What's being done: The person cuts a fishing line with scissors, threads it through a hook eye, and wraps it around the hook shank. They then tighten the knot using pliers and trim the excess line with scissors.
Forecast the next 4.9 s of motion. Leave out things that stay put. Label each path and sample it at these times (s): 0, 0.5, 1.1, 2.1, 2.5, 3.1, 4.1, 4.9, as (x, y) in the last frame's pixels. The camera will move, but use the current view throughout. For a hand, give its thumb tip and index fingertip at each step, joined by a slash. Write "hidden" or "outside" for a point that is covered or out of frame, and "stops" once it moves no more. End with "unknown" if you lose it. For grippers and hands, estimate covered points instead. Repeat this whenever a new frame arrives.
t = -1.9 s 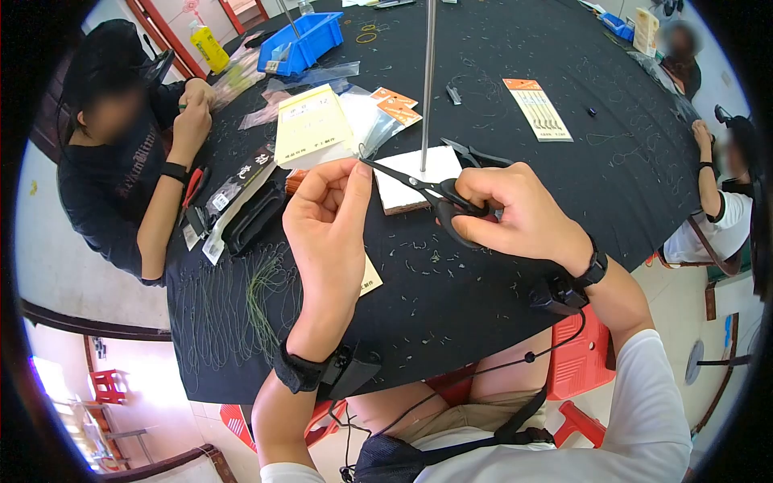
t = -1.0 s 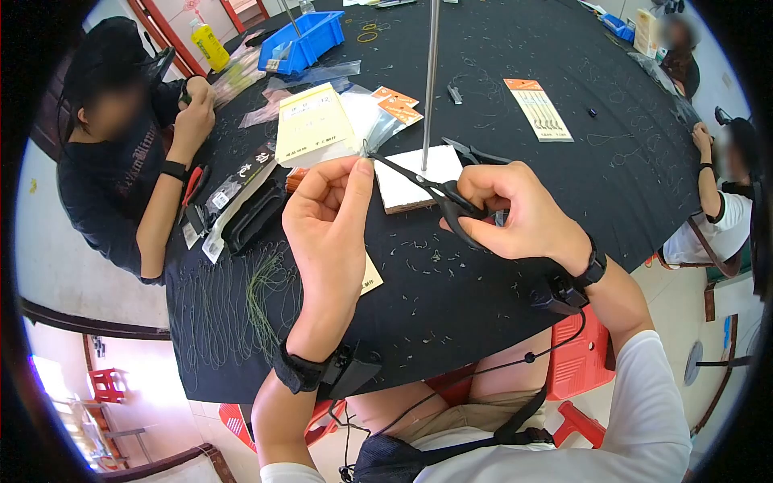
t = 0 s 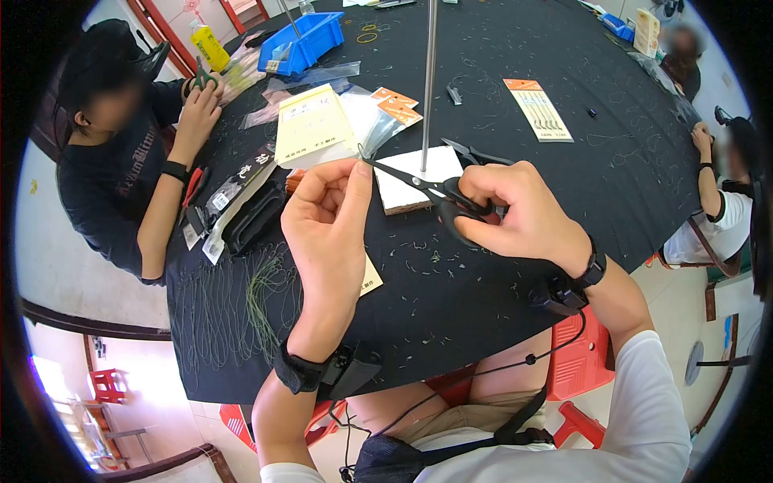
black scissors: (431, 188) (430, 189) (442, 180) (427, 178) stops
small metal fishing hook: (362, 152) (358, 151) (362, 146) (324, 145) (350, 148) (355, 147) (362, 156) (358, 157)
left hand: (363, 170)/(363, 167) (361, 169)/(361, 166) (362, 166)/(363, 160) (322, 161)/(328, 154) (346, 165)/(353, 160) (356, 164)/(357, 161) (357, 165)/(362, 167) (350, 163)/(354, 164)
right hand: (456, 223)/(486, 210) (456, 225)/(485, 213) (454, 208)/(475, 199) (450, 216)/(465, 182) (457, 207)/(466, 171) stops

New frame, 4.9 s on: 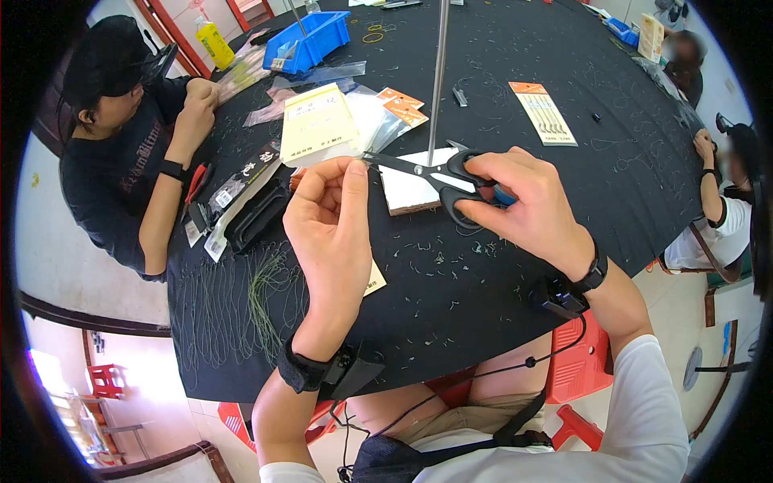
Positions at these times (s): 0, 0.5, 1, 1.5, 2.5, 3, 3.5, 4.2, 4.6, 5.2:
black scissors: (434, 175) (434, 176) (433, 177) (435, 184) (435, 181) (437, 188) (435, 185) (437, 185) (456, 181) (480, 199)
small metal fishing hook: (365, 158) (365, 160) (367, 161) (369, 161) (369, 161) (370, 162) (371, 163) (373, 163) (382, 168) (440, 191)
left hand: (357, 164)/(360, 165) (359, 166)/(362, 166) (359, 165)/(362, 166) (364, 165)/(365, 164) (364, 168)/(366, 167) (366, 167)/(367, 167) (366, 169)/(369, 166) (368, 167)/(369, 166) (368, 168)/(370, 164) (426, 200)/(430, 199)
right hand: (467, 207)/(470, 171) (464, 205)/(474, 180) (465, 207)/(476, 184) (460, 217)/(480, 197) (462, 213)/(482, 195) (460, 223)/(482, 204) (462, 219)/(484, 200) (461, 219)/(484, 202) (464, 211)/(487, 195) (464, 219)/(460, 176)

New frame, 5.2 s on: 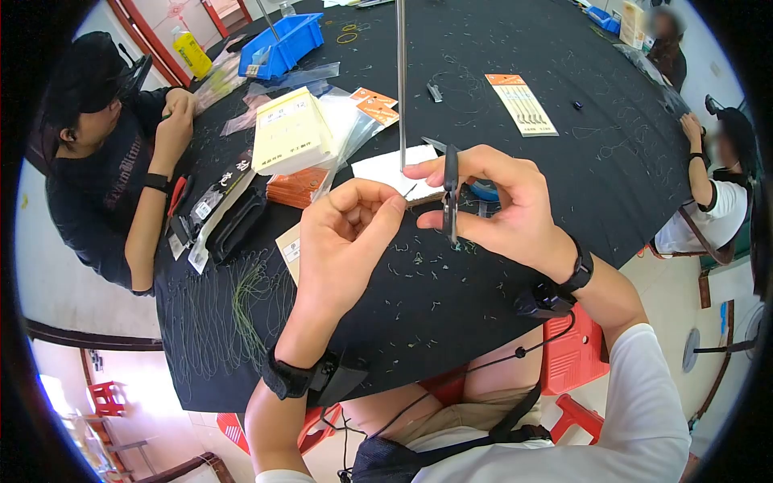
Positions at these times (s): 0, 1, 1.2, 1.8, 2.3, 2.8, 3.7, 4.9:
black scissors: (451, 197) (459, 213) (457, 215) (456, 214) (458, 218) (456, 221) (452, 233) (472, 200)
small metal fishing hook: (409, 191) (420, 201) (419, 201) (419, 202) (418, 203) (419, 204) hidden (411, 195)
left hand: (395, 201)/(399, 200) (412, 208)/(411, 201) (411, 208)/(412, 201) (414, 214)/(410, 201) (415, 222)/(414, 212) (414, 215)/(414, 207) (408, 207)/(411, 210) (395, 197)/(396, 198)
right hand: (436, 219)/(427, 175) (445, 213)/(451, 189) (442, 212)/(446, 190) (440, 208)/(443, 188) (441, 212)/(445, 189) (445, 217)/(450, 188) (439, 221)/(444, 196) (445, 208)/(443, 182)

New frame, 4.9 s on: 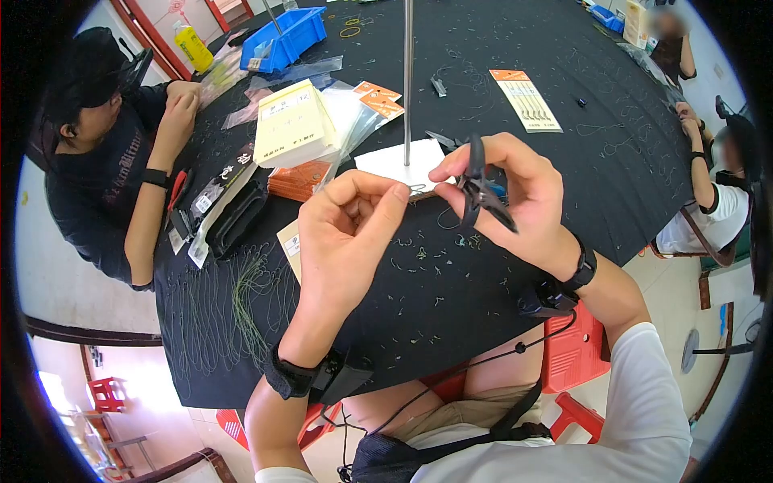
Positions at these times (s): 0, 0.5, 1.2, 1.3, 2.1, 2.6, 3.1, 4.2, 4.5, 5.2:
black scissors: (479, 193) (467, 215) (469, 214) (466, 222) (433, 159) (410, 228) stops
small metal fishing hook: (417, 188) (423, 195) (427, 196) (425, 195) (405, 182) (392, 174) (419, 194) hidden hidden hidden
dark green fishing line: hidden hidden hidden hidden hidden hidden hidden (489, 161) (489, 193) (497, 202)
left hand: (400, 191)/(401, 191) (417, 207)/(418, 206) (415, 200)/(417, 201) (416, 201)/(418, 202) (335, 168)/(344, 167) (366, 174)/(377, 177) (405, 198)/(409, 195) (402, 191)/(411, 189) (400, 192)/(405, 192) (406, 210)/(414, 202)
right hand: (451, 202)/(449, 175) (447, 212)/(453, 188) (447, 211)/(451, 185) (448, 212)/(452, 186) (441, 189)/(446, 167) (443, 215)/(435, 190) (441, 199)/(438, 182) (541, 149)/(539, 147) (542, 185)/(543, 187) (540, 190)/(542, 192)

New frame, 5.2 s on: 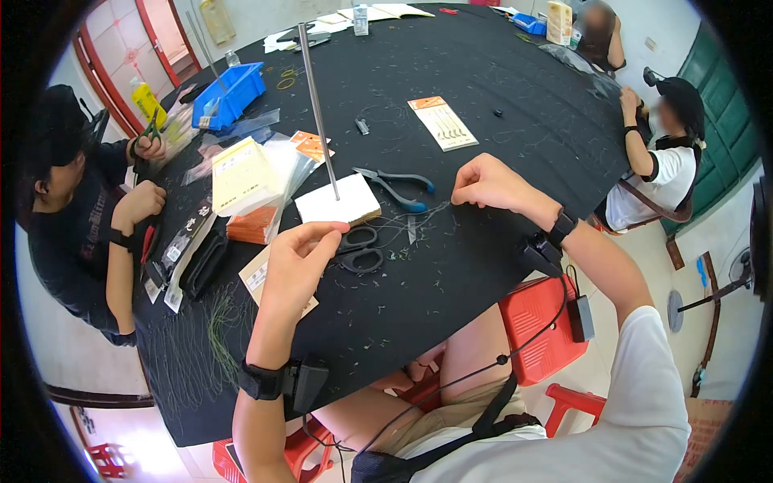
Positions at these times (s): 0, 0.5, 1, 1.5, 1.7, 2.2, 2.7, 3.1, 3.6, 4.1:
right hand: (456, 199)/(459, 200) (457, 190)/(460, 192) (459, 180)/(457, 181) (459, 173)/(456, 173) (460, 167)/(459, 168) (587, 136)/(584, 137) (600, 146)/(607, 171) (594, 156)/(600, 157) (573, 170)/(577, 171) (532, 200)/(536, 203)

